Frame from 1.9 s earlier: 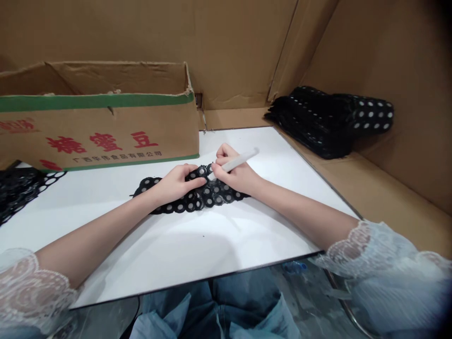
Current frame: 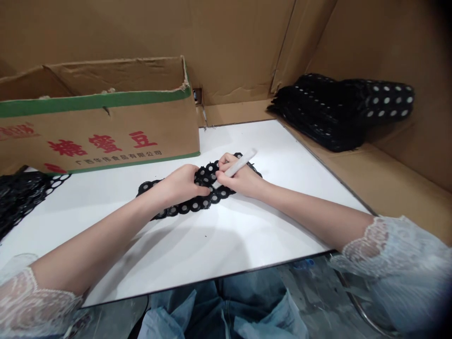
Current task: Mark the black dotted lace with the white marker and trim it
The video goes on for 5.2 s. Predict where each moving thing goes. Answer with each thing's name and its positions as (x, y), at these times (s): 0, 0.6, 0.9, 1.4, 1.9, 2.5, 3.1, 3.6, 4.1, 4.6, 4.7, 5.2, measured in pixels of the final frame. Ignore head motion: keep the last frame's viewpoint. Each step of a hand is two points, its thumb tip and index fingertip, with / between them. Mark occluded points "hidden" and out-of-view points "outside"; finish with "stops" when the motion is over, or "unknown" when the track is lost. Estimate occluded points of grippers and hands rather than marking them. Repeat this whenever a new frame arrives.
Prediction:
white marker pen: (235, 168) (242, 177) (237, 184) (237, 174) (231, 162) (229, 165) (225, 165) (227, 164) (228, 164) (224, 166) (224, 166) (234, 159)
black dotted lace strip: (202, 187) (201, 187) (200, 187) (201, 187) (199, 184) (194, 184) (194, 183) (193, 183) (194, 183) (194, 184) (195, 184) (191, 187)
left hand: (213, 191)/(202, 187) (213, 192)/(202, 191) (209, 187)/(199, 191) (209, 185)/(202, 181) (203, 195)/(203, 191) (207, 194)/(199, 197) (208, 193)/(200, 198) (206, 192)/(202, 194) (206, 194)/(201, 196) (206, 191)/(199, 197) (203, 188)/(198, 194) (208, 194)/(209, 188)
right hand: (219, 174)/(230, 182) (219, 181)/(223, 190) (212, 180)/(217, 188) (215, 177)/(222, 184) (216, 168)/(219, 172) (222, 171)/(227, 170) (220, 175)/(222, 171) (221, 172)/(224, 172) (221, 171)/(226, 173) (220, 176)/(222, 172) (220, 177)/(222, 173) (220, 157)/(230, 162)

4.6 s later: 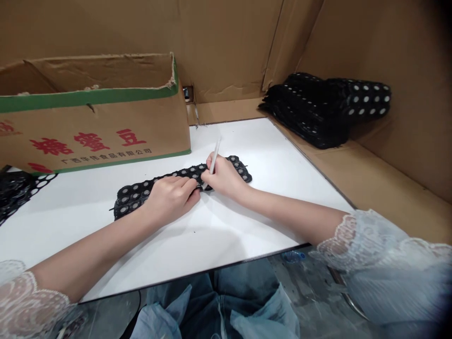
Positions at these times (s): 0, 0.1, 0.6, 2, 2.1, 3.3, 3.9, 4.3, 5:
white marker pen: (213, 164) (213, 164) (222, 156) (145, 151) (141, 146) (157, 159) (155, 156) (156, 156) (162, 153)
left hand: (195, 188)/(189, 194) (193, 185)/(187, 191) (197, 191)/(198, 185) (142, 137)/(159, 143) (142, 139)/(159, 147) (157, 150)/(171, 153) (157, 156)/(169, 160) (158, 157)/(169, 166) (162, 153)/(179, 161)
right hand: (209, 173)/(211, 170) (209, 174)/(211, 170) (208, 154)/(219, 159) (200, 165)/(204, 173) (200, 166)/(204, 174) (151, 148)/(147, 146) (150, 150)/(147, 154) (150, 153)/(151, 158) (159, 151)/(158, 157)

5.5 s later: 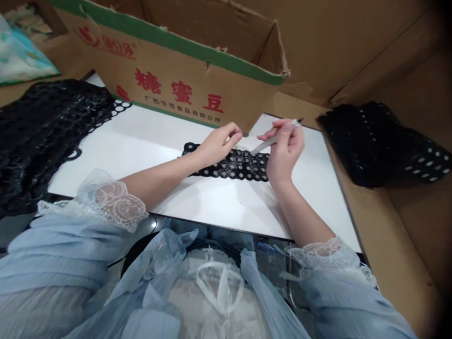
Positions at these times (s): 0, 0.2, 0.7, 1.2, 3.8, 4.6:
white marker pen: (274, 138) (293, 137) (316, 142) (319, 156) (305, 150) (304, 154)
left hand: (243, 134)/(243, 139) (239, 130)/(238, 137) (236, 134)/(235, 140) (238, 138)/(231, 145) (432, 58)/(441, 38) (317, 160)/(311, 157)
right hand: (296, 126)/(276, 124) (312, 120)/(293, 131) (348, 118)/(328, 145) (338, 132)/(329, 152) (299, 139)/(295, 156) (296, 150)/(300, 160)

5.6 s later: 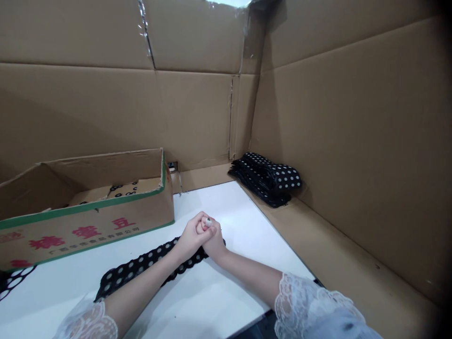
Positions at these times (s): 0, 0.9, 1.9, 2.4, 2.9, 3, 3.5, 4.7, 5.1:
white marker pen: (208, 225) (206, 215) (215, 221) (203, 222) (197, 227) (196, 227) (194, 234) hidden hidden
black dotted lace strip: (157, 264) (157, 264) (157, 264) (167, 253) (164, 253) (164, 253) (162, 253) (167, 256) (164, 257)
left hand: (214, 228)/(213, 226) (211, 219)/(209, 219) (169, 232)/(173, 231) (166, 248)/(172, 242) (162, 246)/(172, 240) (163, 246)/(172, 243) (166, 244)/(169, 247) (179, 244)/(176, 252) (175, 239)/(173, 248)
right hand: (200, 226)/(207, 232) (198, 219)/(204, 223) (205, 208)/(215, 217) (198, 221)/(198, 228) (192, 228)/(198, 235) (193, 228)/(201, 234) (188, 234)/(195, 243) (184, 237)/(188, 242) (189, 238)/(190, 243)

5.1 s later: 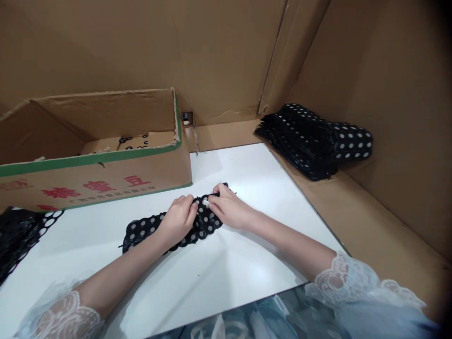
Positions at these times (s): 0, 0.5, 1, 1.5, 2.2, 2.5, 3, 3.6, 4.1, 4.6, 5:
white marker pen: hidden hidden (210, 209) (214, 202) (219, 191) (221, 186) (241, 185) (212, 182) (219, 183) (216, 191) (218, 190)
black dotted lace strip: (185, 223) (185, 222) (184, 224) (185, 223) (179, 218) (179, 211) (178, 211) (173, 213) stops
left hand: (195, 204)/(193, 212) (195, 202)/(192, 210) (200, 211)/(192, 214) (201, 210)/(193, 215) (194, 204)/(187, 202) (195, 205)/(187, 193) (197, 219)/(192, 216) (194, 218)/(193, 215) (192, 215)/(191, 219) (190, 219)/(191, 222) (195, 216)/(192, 217)
right hand: (210, 204)/(211, 209) (210, 201)/(212, 211) (213, 210)/(219, 218) (211, 209)/(212, 212) (212, 204)/(214, 205) (223, 185)/(221, 193) (240, 174)/(233, 170) (208, 185)/(205, 194) (208, 190)/(212, 187) (208, 200)/(210, 195) (209, 199)/(212, 193)

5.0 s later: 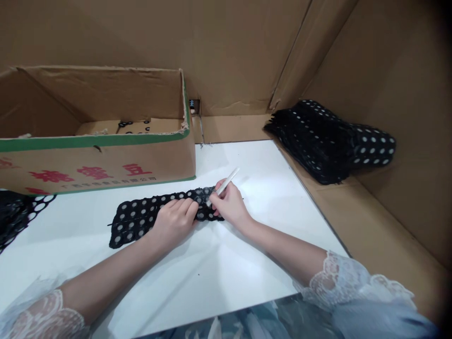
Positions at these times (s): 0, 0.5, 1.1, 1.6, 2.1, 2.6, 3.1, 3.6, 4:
white marker pen: (223, 186) (219, 186) (230, 184) (224, 193) (219, 193) (243, 175) (232, 182) (234, 180) (236, 180)
left hand: (196, 212)/(193, 213) (197, 210)/(192, 214) (198, 220)/(194, 217) (197, 221)/(194, 221) (198, 220)/(192, 222) (203, 227)/(194, 220) (203, 197)/(205, 190) (199, 193)/(201, 195) (197, 192)/(202, 194)
right hand: (213, 195)/(217, 190) (211, 196)/(213, 191) (218, 192)/(223, 187) (215, 203)/(218, 198) (211, 208)/(211, 203) (229, 182)/(233, 178) (219, 187)/(226, 188) (221, 184)/(223, 191) (222, 184)/(227, 194)

